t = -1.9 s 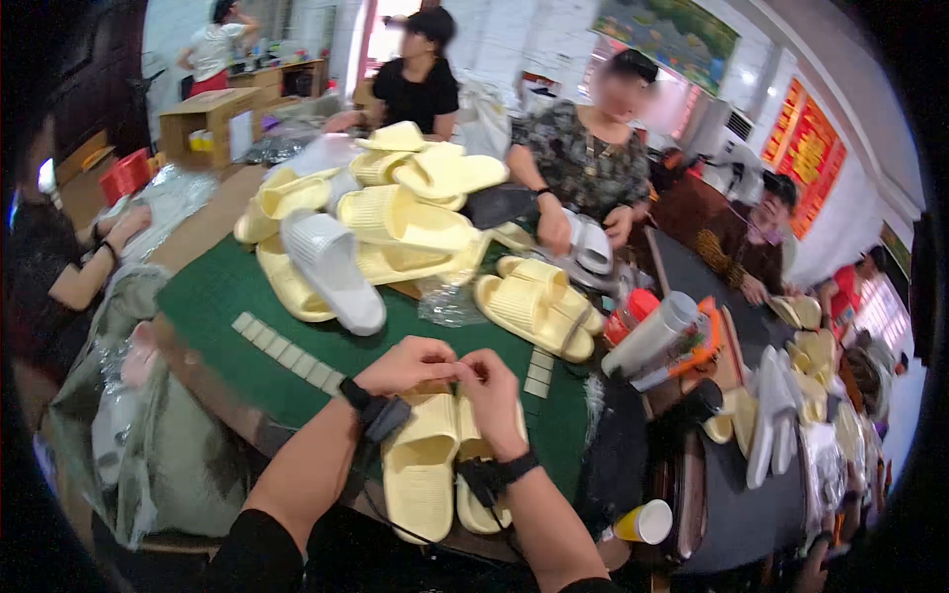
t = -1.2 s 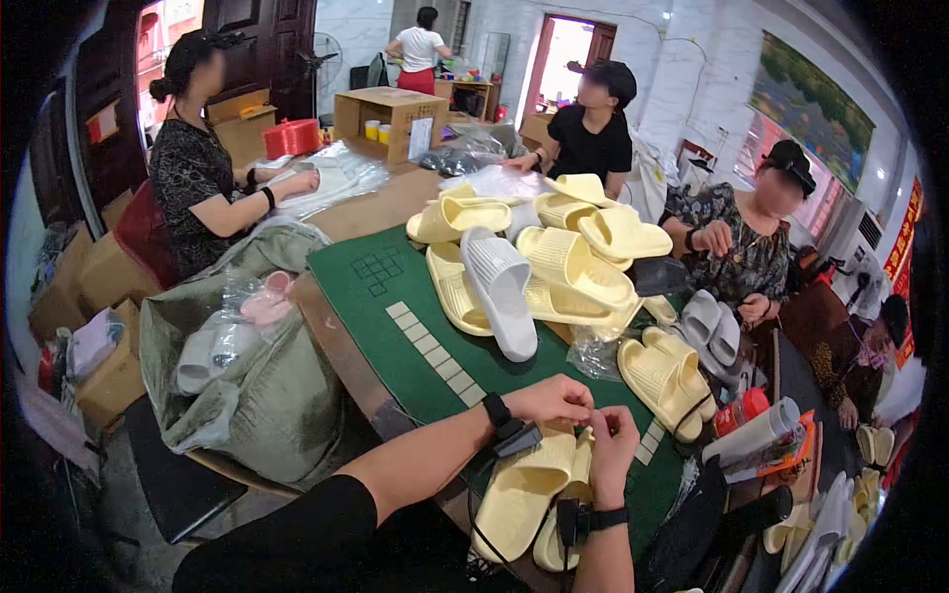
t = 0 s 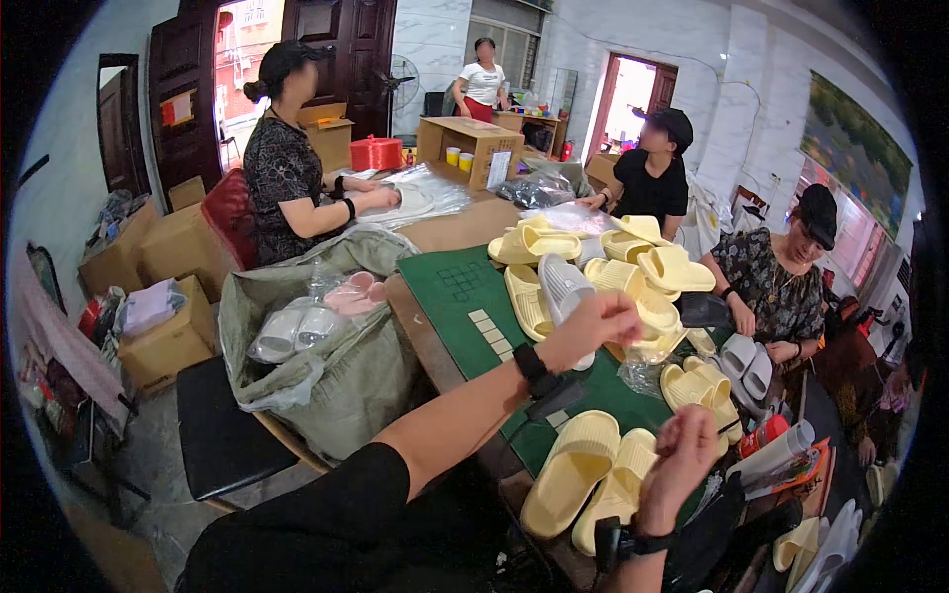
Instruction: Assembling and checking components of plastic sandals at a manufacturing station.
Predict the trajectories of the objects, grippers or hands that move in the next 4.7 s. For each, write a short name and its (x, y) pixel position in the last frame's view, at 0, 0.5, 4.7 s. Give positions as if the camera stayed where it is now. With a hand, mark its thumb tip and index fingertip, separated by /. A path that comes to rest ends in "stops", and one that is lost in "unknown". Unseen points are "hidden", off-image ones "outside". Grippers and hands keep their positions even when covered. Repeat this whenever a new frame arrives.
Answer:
pair of yellow sandals: (590, 479) (594, 487) (474, 310)
left hand: (635, 315)/(636, 322) (629, 480)/(636, 446) (566, 495)/(575, 489)
right hand: (695, 409)/(678, 416) (756, 518)/(729, 518) unknown

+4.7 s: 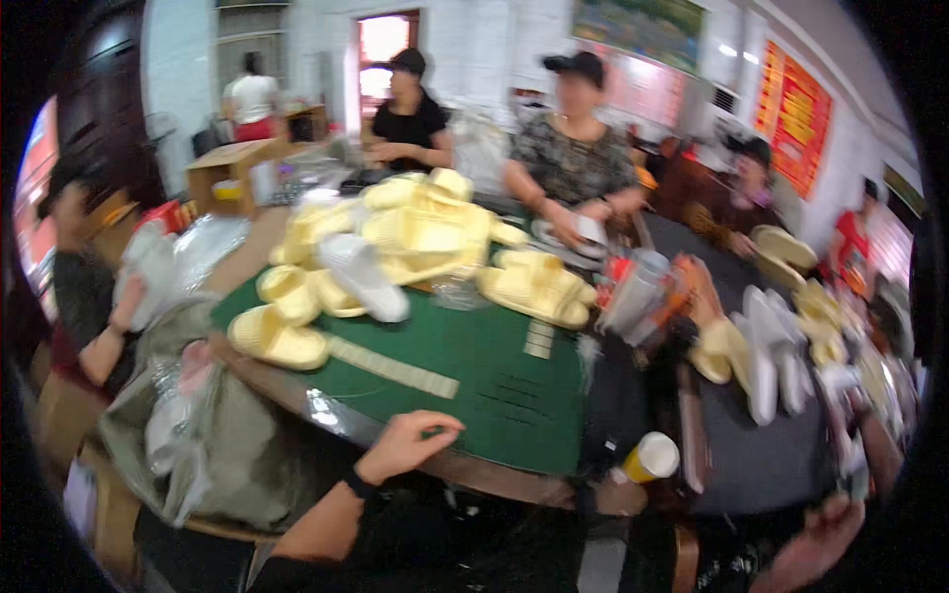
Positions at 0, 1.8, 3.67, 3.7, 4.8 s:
light grey sandal: hidden (801, 230) (469, 408) (468, 409) (452, 409)
light grey sandal: hidden (826, 235) (524, 371) (522, 372) (510, 394)
thin clear plastic tie: hidden hidden (501, 465) (500, 466) (546, 435)
left hand: (452, 436)/(457, 425) (448, 438)/(450, 431) (493, 357)/(491, 322) (495, 356)/(494, 323) (406, 385)/(408, 361)
right hand: (855, 506)/(854, 494) (835, 279)/(823, 269) (542, 472)/(540, 456) (540, 471)/(539, 455) (545, 458)/(544, 447)

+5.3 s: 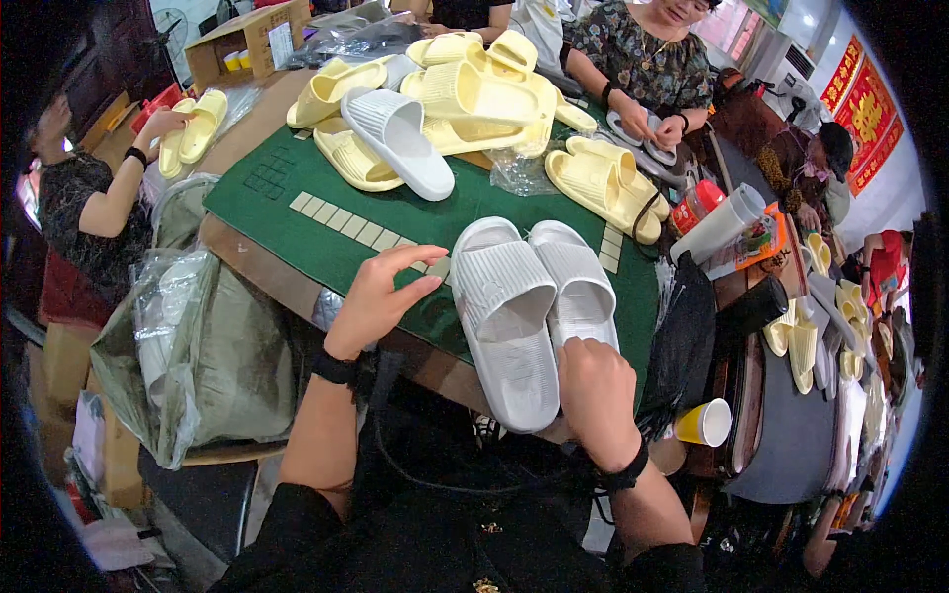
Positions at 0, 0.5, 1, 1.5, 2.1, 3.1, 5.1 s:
light grey sandal: (504, 322) (504, 322) (504, 322) (504, 322) (505, 320) (502, 320) (481, 315)
light grey sandal: (578, 296) (576, 298) (579, 314) (578, 311) (577, 290) (576, 285) (545, 252)
thin clear plastic tie: hidden hidden hidden hidden (500, 269) (514, 253) (496, 213)
left hand: (438, 280)/(443, 252) (420, 259)/(421, 245) (432, 268)/(435, 254) (435, 267)/(437, 254) (464, 237)/(453, 235) (489, 237)/(487, 231) (482, 214)/(489, 207)
right hand: (571, 358)/(574, 364) (575, 350)/(585, 361) (594, 396)/(602, 401) (583, 375)/(593, 382) (549, 331)/(560, 334) (543, 321)/(553, 330) (500, 222)/(501, 209)

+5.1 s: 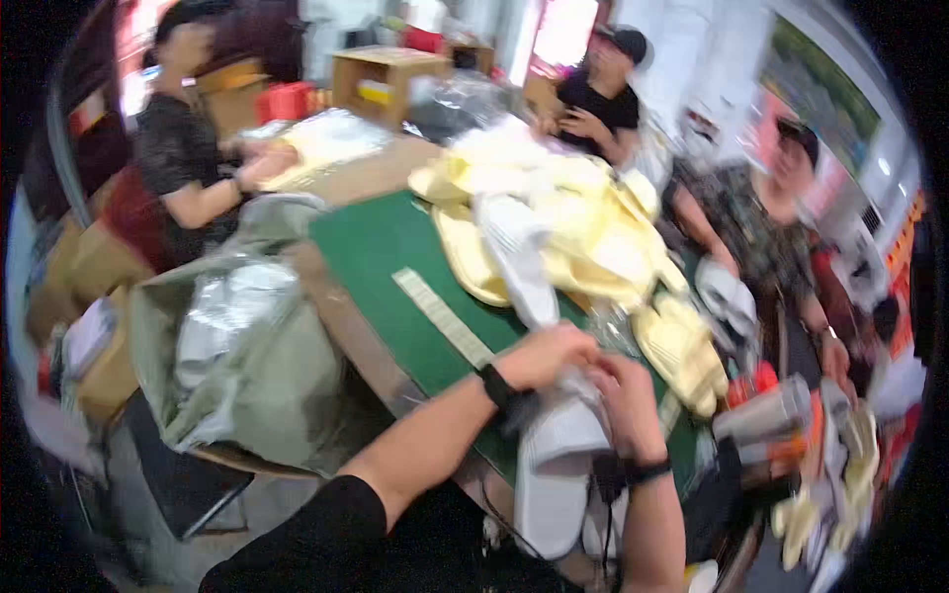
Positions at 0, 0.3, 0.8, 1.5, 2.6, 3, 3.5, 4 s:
thin clear plastic tie: (596, 366) (599, 375) (607, 374) (626, 360) (629, 362) (627, 368) (637, 375) (630, 376)
left hand: (583, 361)/(592, 357) (600, 371)/(598, 365) (610, 369)/(607, 368) (619, 356)/(614, 365) (619, 374)/(616, 377) (617, 372)/(615, 376) (621, 388)/(624, 384) (616, 402)/(622, 391)
right hand: (599, 377)/(602, 364) (605, 381)/(604, 386) (611, 377)/(611, 383) (654, 356)/(637, 362) (648, 363)/(643, 353) (642, 363)/(650, 364) (624, 385)/(645, 353) (611, 391)/(635, 351)

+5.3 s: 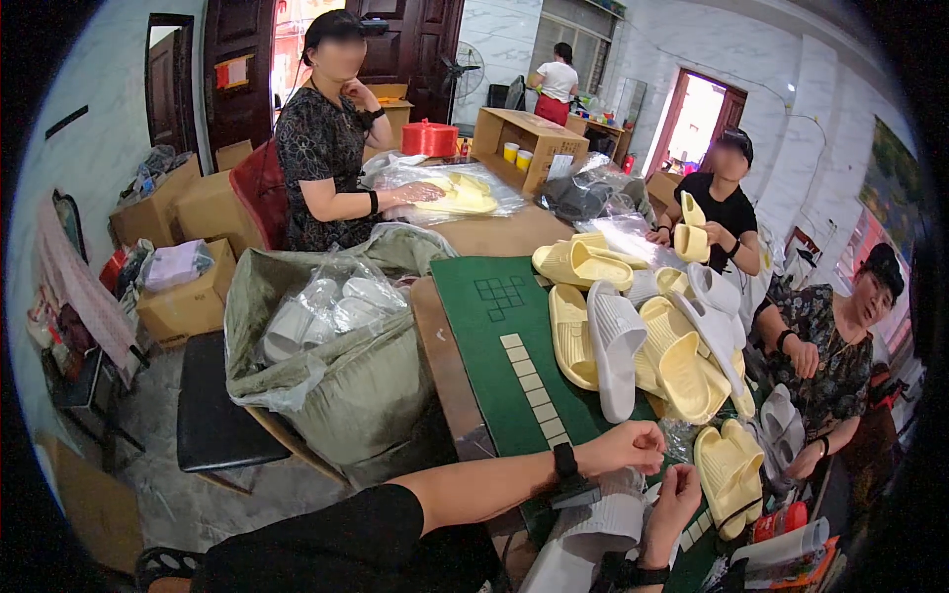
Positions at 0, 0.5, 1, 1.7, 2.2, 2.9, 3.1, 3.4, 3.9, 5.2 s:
thin clear plastic tie: (664, 461) (666, 468) (659, 476) (655, 468) (649, 471) (648, 470) (649, 474) (657, 477) (662, 474) (664, 471)
left hand: (661, 460)/(661, 455) (660, 465)/(658, 472) (657, 471)/(655, 474) (645, 467)/(644, 472) (645, 468)/(642, 472) (643, 467)/(641, 470) (645, 468)/(643, 472) (655, 472)/(650, 477) stops

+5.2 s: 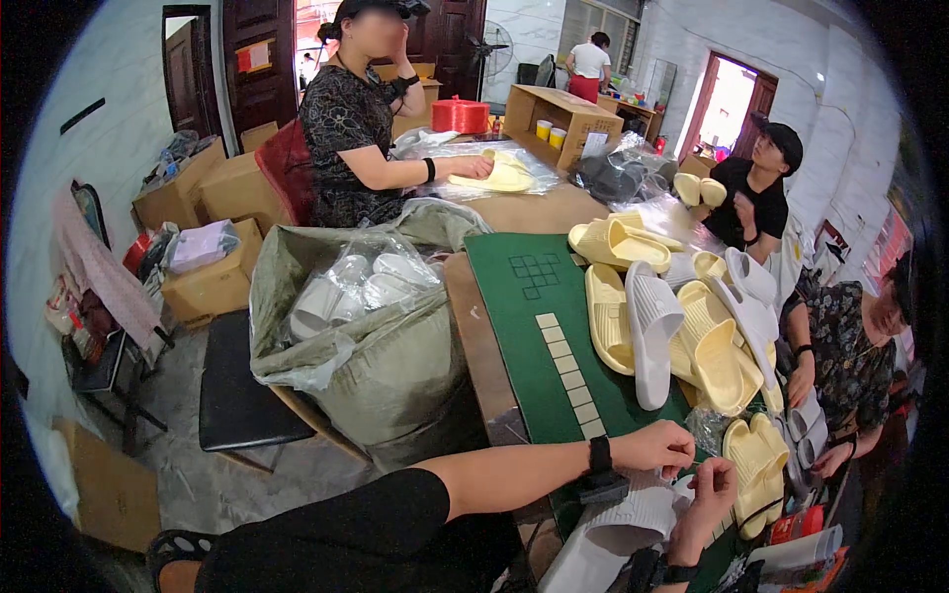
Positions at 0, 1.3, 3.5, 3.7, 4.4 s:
right hand: (707, 462)/(707, 466) (689, 460)/(691, 461) stops

